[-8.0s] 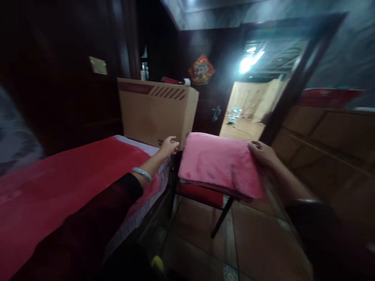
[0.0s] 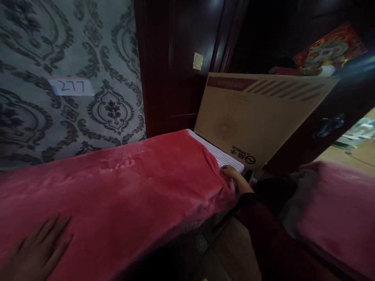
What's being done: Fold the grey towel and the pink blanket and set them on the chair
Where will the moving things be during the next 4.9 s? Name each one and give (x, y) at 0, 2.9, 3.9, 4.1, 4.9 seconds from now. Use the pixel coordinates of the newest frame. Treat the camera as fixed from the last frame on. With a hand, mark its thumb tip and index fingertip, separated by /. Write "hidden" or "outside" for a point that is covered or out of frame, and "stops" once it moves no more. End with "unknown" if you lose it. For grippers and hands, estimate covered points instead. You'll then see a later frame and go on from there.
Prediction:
coral-red plush blanket: (88, 207) (92, 205) (104, 194) (103, 195) (102, 200)
right hand: (220, 170)/(219, 170) (239, 172)/(240, 169) (189, 135)/(193, 131) unknown

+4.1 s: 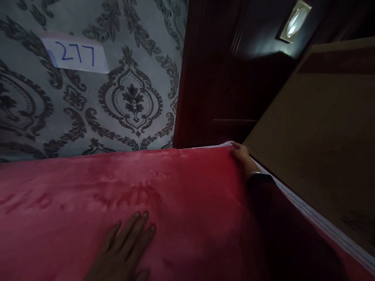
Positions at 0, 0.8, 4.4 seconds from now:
coral-red plush blanket: (96, 221) (90, 233) (78, 243)
left hand: (145, 267)/(154, 231) (144, 258)/(156, 227) unknown

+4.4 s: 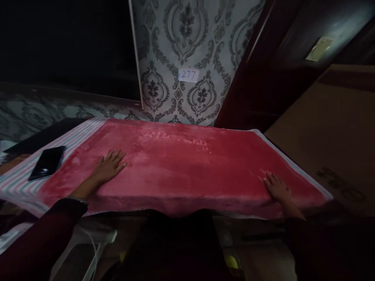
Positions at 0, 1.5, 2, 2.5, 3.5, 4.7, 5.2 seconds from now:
right hand: (265, 178)/(265, 173) (284, 163)/(287, 161) (273, 156)/(276, 152) (261, 158)/(262, 152) (254, 162)/(254, 155) unknown

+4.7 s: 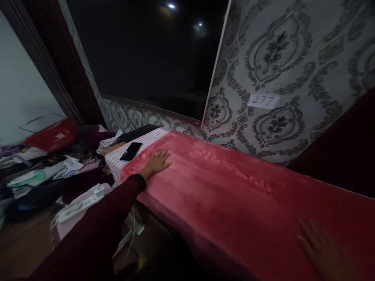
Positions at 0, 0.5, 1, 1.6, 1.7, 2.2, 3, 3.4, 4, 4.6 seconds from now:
left hand: (170, 163)/(170, 154) (158, 160)/(154, 151) (153, 167)/(153, 158) (177, 181)/(181, 170) (173, 180)/(176, 170) (189, 183)/(190, 173) (236, 206)/(240, 194) (234, 204)/(237, 193) (231, 203)/(235, 192) (231, 205)/(235, 193)

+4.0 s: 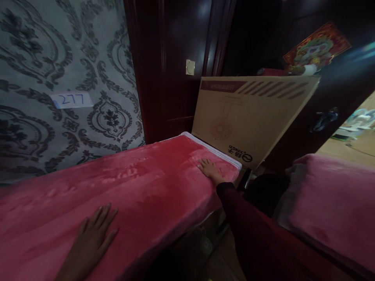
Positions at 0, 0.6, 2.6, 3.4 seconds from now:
coral-red plush blanket: (91, 207) (91, 207) (91, 207) (117, 225)
left hand: (112, 230)/(115, 212) (113, 232)/(115, 213) outside unknown
right hand: (199, 165)/(199, 160) (211, 163)/(212, 160) (174, 196)/(173, 187) (157, 215)/(155, 204)

